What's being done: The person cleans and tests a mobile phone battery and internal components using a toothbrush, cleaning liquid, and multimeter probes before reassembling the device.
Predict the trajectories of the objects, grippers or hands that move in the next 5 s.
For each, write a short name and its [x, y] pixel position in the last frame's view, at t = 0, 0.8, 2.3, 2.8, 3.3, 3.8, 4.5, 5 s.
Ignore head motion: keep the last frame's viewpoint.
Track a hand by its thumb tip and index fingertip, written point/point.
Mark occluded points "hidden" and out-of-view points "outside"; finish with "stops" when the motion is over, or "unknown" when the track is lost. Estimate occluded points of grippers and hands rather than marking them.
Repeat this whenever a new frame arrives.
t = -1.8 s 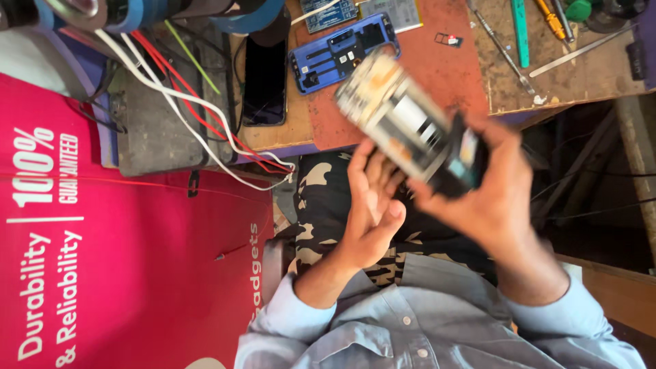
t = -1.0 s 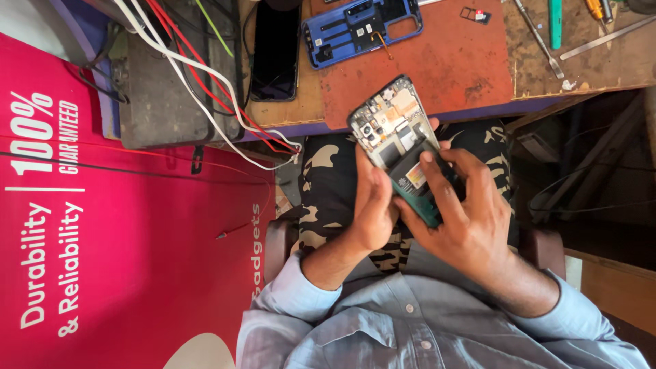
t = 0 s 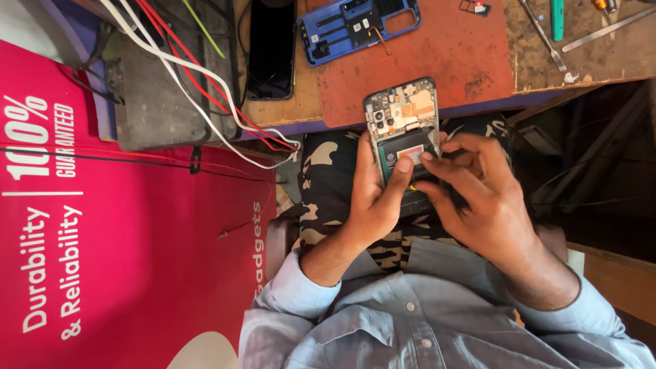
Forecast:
opened smartphone with exposed battery: [406, 144] [439, 159] [444, 159] [447, 161] [435, 167] [436, 173] [456, 184] [458, 185]
left hand: [407, 157]/[402, 122] [436, 182]/[430, 141] [439, 184]/[433, 145] [441, 184]/[435, 146] [430, 182]/[427, 150] [428, 194]/[426, 157] [444, 207]/[440, 168] [446, 207]/[443, 168]
right hand: [422, 188]/[428, 160] [460, 152]/[478, 140] [467, 158]/[479, 134] [463, 158]/[478, 127] [452, 171]/[451, 164] [459, 182]/[451, 181] [469, 182]/[477, 165] [469, 183]/[478, 166]

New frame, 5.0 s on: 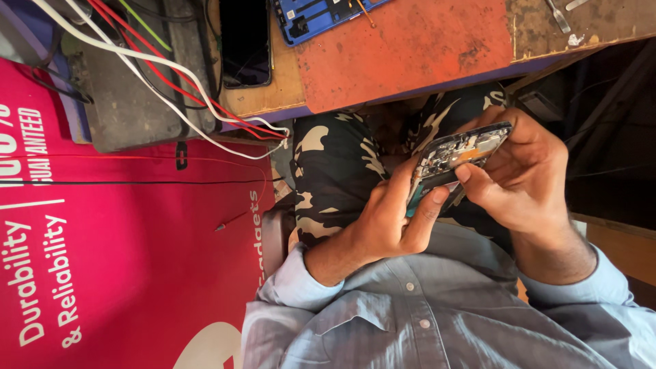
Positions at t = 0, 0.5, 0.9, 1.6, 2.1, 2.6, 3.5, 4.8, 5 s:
opened smartphone with exposed battery: [451, 169] [440, 162] [444, 164] [447, 167] [392, 138] [368, 169] [396, 161] stops
left hand: [440, 193]/[434, 152] [431, 185]/[426, 144] [433, 190]/[427, 151] [437, 192]/[433, 152] [352, 138]/[394, 99] [328, 180]/[348, 112] [410, 162]/[382, 144] [417, 166]/[393, 144] [417, 165]/[391, 145]
right hand: [462, 165]/[471, 147] [475, 154]/[473, 139] [469, 159]/[470, 146] [473, 161]/[467, 147] [416, 205]/[441, 133] [406, 205]/[408, 188] [422, 177]/[424, 175] stops

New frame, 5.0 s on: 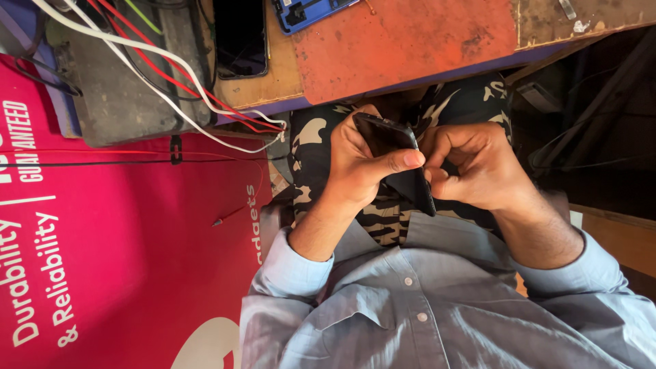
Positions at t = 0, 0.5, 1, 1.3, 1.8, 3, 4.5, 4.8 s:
right hand: [422, 175]/[427, 170] [423, 176]/[428, 171] [426, 177]/[431, 172] [422, 174]/[427, 171] [422, 173]/[427, 170] [425, 175]/[431, 170] [435, 185]/[441, 181] [433, 188]/[440, 182]

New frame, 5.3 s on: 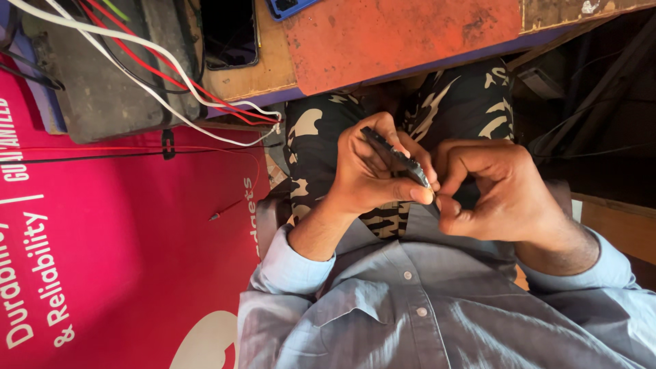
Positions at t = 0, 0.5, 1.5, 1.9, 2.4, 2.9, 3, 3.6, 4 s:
left hand: [420, 196]/[394, 152] [421, 203]/[395, 158] [423, 188]/[391, 154] [429, 183]/[392, 154] stops
right hand: [440, 209]/[450, 200] [439, 216]/[451, 206] [441, 202]/[452, 197] [446, 197]/[455, 193] stops

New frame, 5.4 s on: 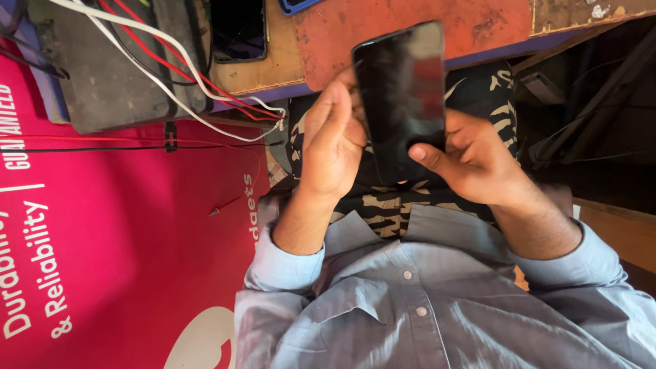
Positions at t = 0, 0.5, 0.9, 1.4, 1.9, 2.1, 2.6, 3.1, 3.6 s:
opened smartphone with exposed battery: [402, 103] [398, 117] [403, 117] [451, 68] [390, 87] [408, 84] [437, 41] [439, 41] [438, 35]
left hand: [346, 91]/[374, 64] [385, 103]/[376, 90] [357, 97]/[358, 113] [410, 121]/[398, 69] [424, 136]/[421, 72] [396, 106]/[407, 72] [420, 114]/[420, 82] [417, 109]/[417, 76] [415, 107]/[412, 75]
right hand: [412, 151]/[397, 129] [407, 164]/[402, 138] [412, 160]/[405, 138] [448, 117]/[435, 92] [409, 180]/[417, 113] [420, 145]/[453, 92] [452, 80]/[479, 38] [446, 71]/[471, 26] [438, 117]/[477, 36]

